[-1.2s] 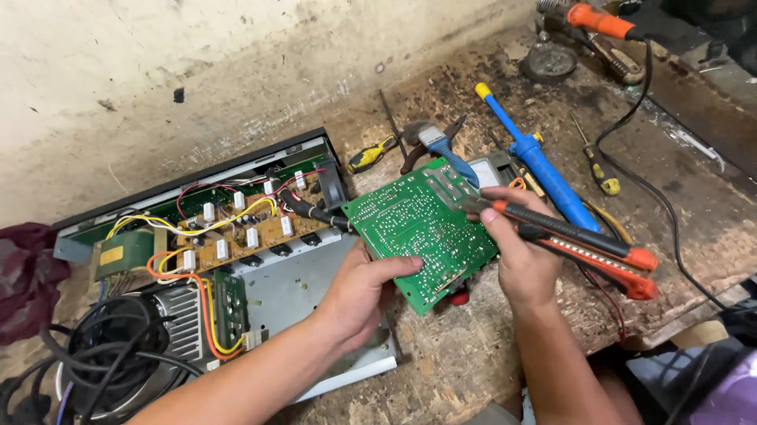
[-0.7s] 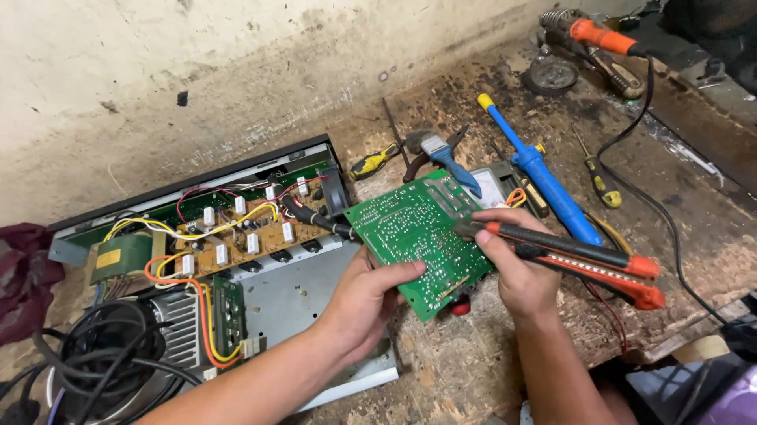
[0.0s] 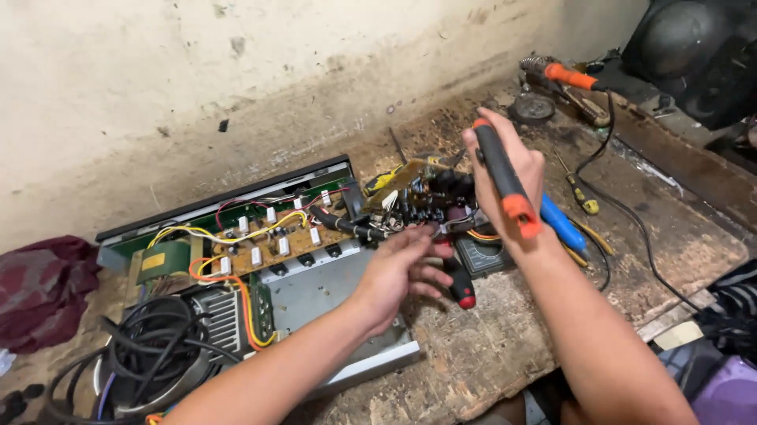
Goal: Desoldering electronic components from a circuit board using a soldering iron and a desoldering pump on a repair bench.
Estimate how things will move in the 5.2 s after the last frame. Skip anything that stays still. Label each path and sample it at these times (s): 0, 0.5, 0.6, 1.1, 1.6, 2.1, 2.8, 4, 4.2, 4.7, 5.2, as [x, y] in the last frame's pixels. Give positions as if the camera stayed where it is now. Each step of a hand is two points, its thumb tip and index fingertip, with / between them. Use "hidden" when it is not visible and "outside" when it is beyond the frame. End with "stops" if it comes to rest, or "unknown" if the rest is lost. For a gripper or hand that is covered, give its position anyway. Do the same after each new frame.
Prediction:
green circuit board: [426, 192] [422, 209] [424, 213] [428, 236] stops
orange and black utility knife: [505, 177] [500, 216] [506, 235] [536, 270] [543, 251] [537, 254] [536, 261] stops
left hand: [426, 238]/[436, 229] [422, 234]/[443, 217] [389, 217]/[441, 226] [444, 266]/[439, 263] [445, 275]/[438, 252] stops
right hand: [469, 135]/[476, 115] [471, 158]/[488, 131] [482, 174]/[500, 146] [489, 230]/[484, 210] [475, 233]/[470, 219] [467, 241]/[461, 230] [465, 245]/[460, 235] [461, 244]/[457, 236] [461, 244]/[458, 236] [463, 242]/[459, 234] [466, 238]/[462, 231]

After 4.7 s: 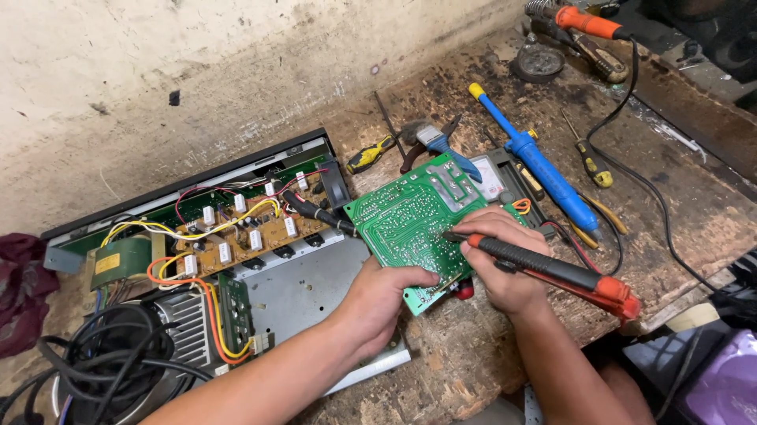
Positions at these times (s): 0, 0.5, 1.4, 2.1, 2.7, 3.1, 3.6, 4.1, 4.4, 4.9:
left hand: [438, 280]/[424, 249] [439, 280]/[430, 248] [436, 281]/[436, 239] stops
right hand: [461, 239]/[457, 230] [465, 236]/[460, 227] [450, 241]/[447, 229] [452, 239]/[449, 229] [452, 237]/[449, 228] [457, 239]/[453, 229] [453, 240]/[447, 232] [455, 241]/[450, 231] [453, 241]/[447, 232] [448, 245]/[442, 234]

